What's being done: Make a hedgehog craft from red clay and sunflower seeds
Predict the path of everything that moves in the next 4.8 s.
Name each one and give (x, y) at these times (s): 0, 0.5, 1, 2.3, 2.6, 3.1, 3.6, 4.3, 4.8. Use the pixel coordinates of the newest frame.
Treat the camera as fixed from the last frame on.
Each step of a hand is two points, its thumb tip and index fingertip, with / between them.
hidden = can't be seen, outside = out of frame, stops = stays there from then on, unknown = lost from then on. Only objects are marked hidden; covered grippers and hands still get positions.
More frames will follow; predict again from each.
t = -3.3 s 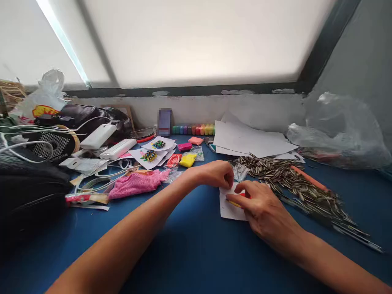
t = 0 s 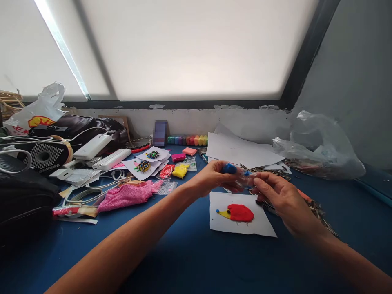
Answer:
small clear bag of blue clay: (235, 173) (246, 176) (246, 187) (239, 189) (239, 187) (239, 189) (239, 190) (239, 191) (240, 195)
left hand: (250, 177)/(246, 175) (247, 175)/(240, 175) (258, 182)/(248, 184) (246, 181)/(244, 190) (242, 181)/(244, 188) (246, 181)/(243, 191) (247, 183)/(246, 191) (248, 187)/(247, 190) (252, 192)/(246, 195)
right hand: (252, 177)/(248, 179) (252, 180)/(253, 179) (249, 184)/(252, 186) (246, 185)/(246, 189) (246, 185)/(245, 190) (246, 192)/(240, 181) (245, 191)/(239, 183) (244, 194)/(240, 188) (247, 192)/(242, 194)

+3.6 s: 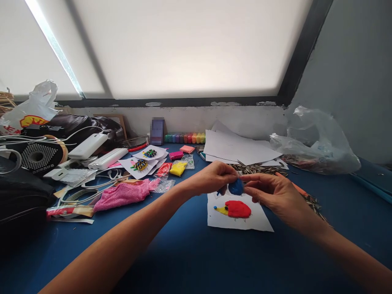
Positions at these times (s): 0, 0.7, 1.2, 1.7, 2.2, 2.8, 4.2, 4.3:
small clear bag of blue clay: (235, 186) (235, 186) (237, 191) (235, 192) (198, 168) (195, 165) stops
left hand: (244, 179)/(243, 187) (245, 183)/(244, 186) (249, 187)/(243, 191) (252, 191)/(239, 195) (197, 166)/(199, 158) (256, 180)/(254, 188) (252, 158)/(275, 193) (254, 160)/(275, 196)
right hand: (241, 187)/(236, 179) (241, 190)/(237, 184) (244, 188)/(239, 190) (247, 190)/(246, 195) (252, 176)/(252, 185) (247, 177)/(245, 167) (258, 181)/(255, 174) (256, 182)/(253, 176)

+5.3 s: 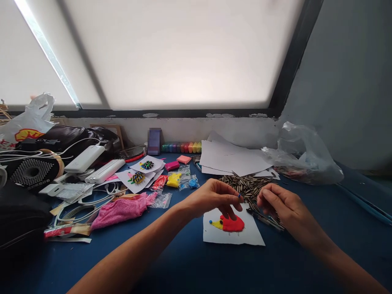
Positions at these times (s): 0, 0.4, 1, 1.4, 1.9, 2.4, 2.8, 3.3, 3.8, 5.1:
white paper card with red clay hedgehog: (232, 224) (232, 224) (232, 224) (232, 224) (232, 224) (232, 224) (232, 224) (232, 225) (232, 225) (224, 235)
tiny blue clay piece: hidden hidden hidden (247, 204) (246, 204) (238, 207) (237, 211) (243, 212) stops
left hand: (247, 199)/(244, 203) (249, 202)/(247, 211) (252, 207)/(247, 213) (250, 201)/(243, 208) (210, 178)/(209, 182) (215, 185)/(216, 189) (216, 191)/(218, 196) (217, 193)/(216, 199) (225, 198)/(226, 203) (224, 198)/(223, 203)
right hand: (259, 188)/(259, 205) (249, 202)/(242, 187) (248, 207)/(242, 209) (248, 202)/(248, 204) (245, 198)/(246, 205) (242, 206)/(240, 212) (236, 209)/(236, 216) (240, 211)/(240, 219) (247, 210)/(242, 211) (245, 210)/(244, 214)

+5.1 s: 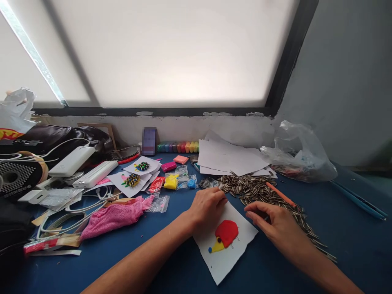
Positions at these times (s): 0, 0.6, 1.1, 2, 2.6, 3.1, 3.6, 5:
white paper card with red clay hedgehog: (225, 237) (224, 246) (223, 242) stops
tiny blue clay piece: (246, 212) (242, 219) (238, 231) (236, 233) stops
right hand: (247, 210)/(245, 215) (244, 218)/(244, 225) (241, 226)/(242, 235) (239, 230)/(239, 239) (240, 232)/(241, 239) (242, 235)/(240, 244) (245, 234)/(236, 240) (259, 250)/(241, 238)

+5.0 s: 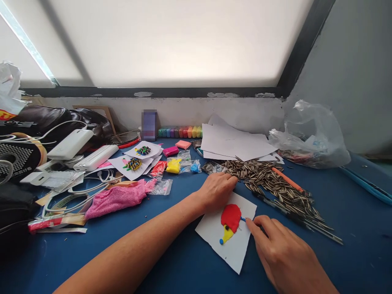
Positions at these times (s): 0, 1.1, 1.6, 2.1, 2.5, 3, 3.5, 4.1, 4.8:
white paper card with red clay hedgehog: (228, 225) (228, 225) (228, 225) (228, 225) (228, 225) (228, 225) (226, 224) (226, 219) (228, 212)
tiny blue clay piece: hidden hidden hidden (242, 178) (250, 183) (253, 185) (251, 195) (247, 203) (241, 214)
left hand: (233, 184)/(231, 189) (232, 185)/(231, 189) (236, 186)/(232, 189) (249, 178)/(242, 180) (258, 180)/(250, 196) (260, 183)/(258, 199) (220, 191)/(219, 190) (221, 184)/(225, 187) (222, 182)/(229, 180)
right hand: (266, 234)/(246, 222) (264, 232)/(243, 219) (264, 224)/(248, 216) (259, 210)/(252, 204) (248, 183)/(250, 185) (253, 186)/(251, 188) (249, 193)/(254, 200) (246, 203)/(245, 210) (243, 213)/(242, 220)

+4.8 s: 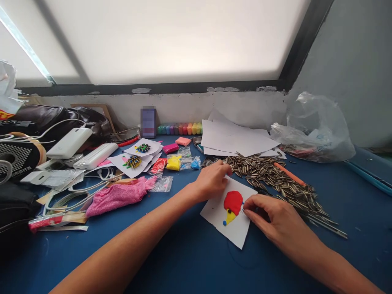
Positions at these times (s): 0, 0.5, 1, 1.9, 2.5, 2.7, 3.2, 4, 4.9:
left hand: (223, 178)/(230, 176) (224, 180)/(231, 181) (224, 180)/(230, 180) (224, 181)/(230, 181) (224, 180)/(230, 180) (224, 181)/(230, 180) (225, 181)/(230, 180) (221, 183)/(221, 184) (226, 183)/(228, 181)
right hand: (246, 208)/(245, 216) (243, 209)/(242, 216) (244, 211)/(240, 215) (255, 221)/(242, 221) (261, 224)/(239, 213) (258, 224)/(237, 209) (262, 224)/(240, 213) (270, 204)/(253, 196) (269, 203)/(252, 194)

